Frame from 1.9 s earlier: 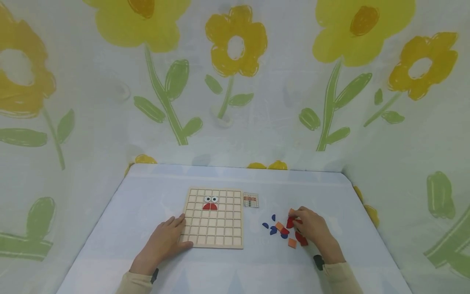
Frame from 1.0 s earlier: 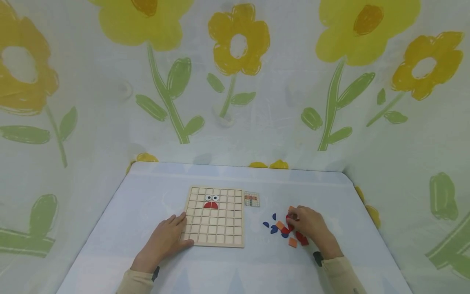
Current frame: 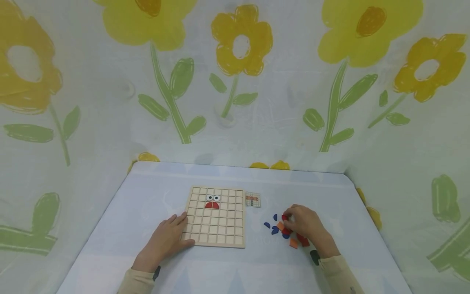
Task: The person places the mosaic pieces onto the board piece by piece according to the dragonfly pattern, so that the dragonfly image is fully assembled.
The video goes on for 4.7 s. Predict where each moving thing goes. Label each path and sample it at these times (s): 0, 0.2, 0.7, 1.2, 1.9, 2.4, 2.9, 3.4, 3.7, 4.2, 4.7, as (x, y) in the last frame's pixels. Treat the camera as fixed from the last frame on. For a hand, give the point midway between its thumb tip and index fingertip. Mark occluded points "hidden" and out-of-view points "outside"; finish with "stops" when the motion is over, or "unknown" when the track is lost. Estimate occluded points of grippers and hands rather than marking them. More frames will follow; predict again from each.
red quarter-circle piece: (284, 217) (284, 216) (282, 212) (256, 204) (216, 203) (207, 210) stops
right hand: (284, 222) (282, 221) (279, 216) (254, 208) (213, 206) (204, 213) (205, 213) (204, 213) (205, 213) (207, 211) (238, 206)

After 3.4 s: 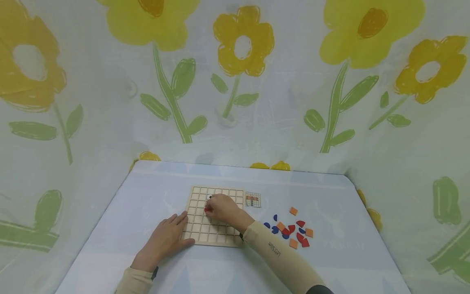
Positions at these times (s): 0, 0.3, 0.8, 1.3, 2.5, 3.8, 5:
red quarter-circle piece: (292, 228) (292, 228) (292, 228) (292, 228) (293, 228) (290, 223) (230, 208)
right hand: (204, 212) (205, 212) (207, 210) (238, 206) (291, 231) (288, 227) (227, 210)

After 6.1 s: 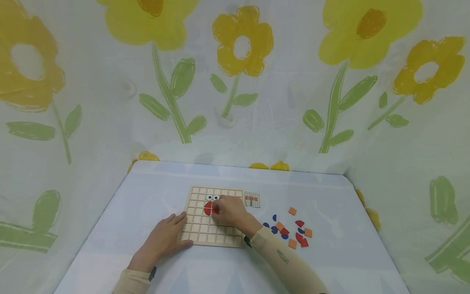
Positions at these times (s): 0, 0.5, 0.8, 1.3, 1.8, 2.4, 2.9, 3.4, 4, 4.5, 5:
orange square piece: (292, 211) (292, 211) (292, 211) (292, 211) (292, 211) (292, 211) (294, 208) (293, 207) (267, 205) (249, 205) (226, 202)
right hand: (212, 213) (212, 213) (211, 213) (215, 211) (246, 202) (287, 208) (291, 213) (289, 212) (265, 208) (246, 206) (223, 204)

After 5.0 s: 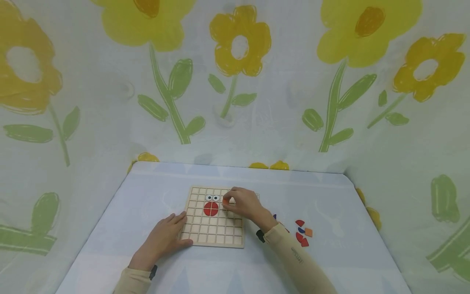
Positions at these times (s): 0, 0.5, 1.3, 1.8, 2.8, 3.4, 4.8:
right hand: (222, 205) (219, 206) (219, 208) (222, 207) (255, 216) (278, 222) (278, 230)

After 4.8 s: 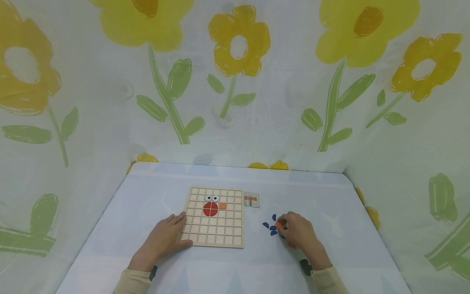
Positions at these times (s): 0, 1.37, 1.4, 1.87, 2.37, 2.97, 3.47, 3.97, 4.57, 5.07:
orange square piece: (278, 225) (242, 214) (241, 214) (225, 211) stops
right hand: (278, 229) (240, 216) (239, 216) (223, 214) (220, 214) (220, 217) (221, 219) (240, 215) (294, 222) (307, 233)

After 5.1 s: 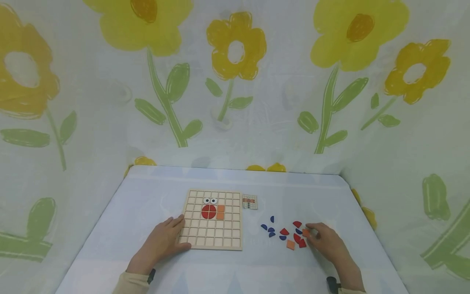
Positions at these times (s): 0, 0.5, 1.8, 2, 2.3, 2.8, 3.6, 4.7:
orange square piece: (305, 233) (305, 232) (276, 215) (265, 214) (249, 212) (225, 209) (203, 190) (197, 206)
right hand: (305, 234) (305, 237) (275, 219) (263, 218) (246, 215) (224, 210) (200, 193) (193, 207)

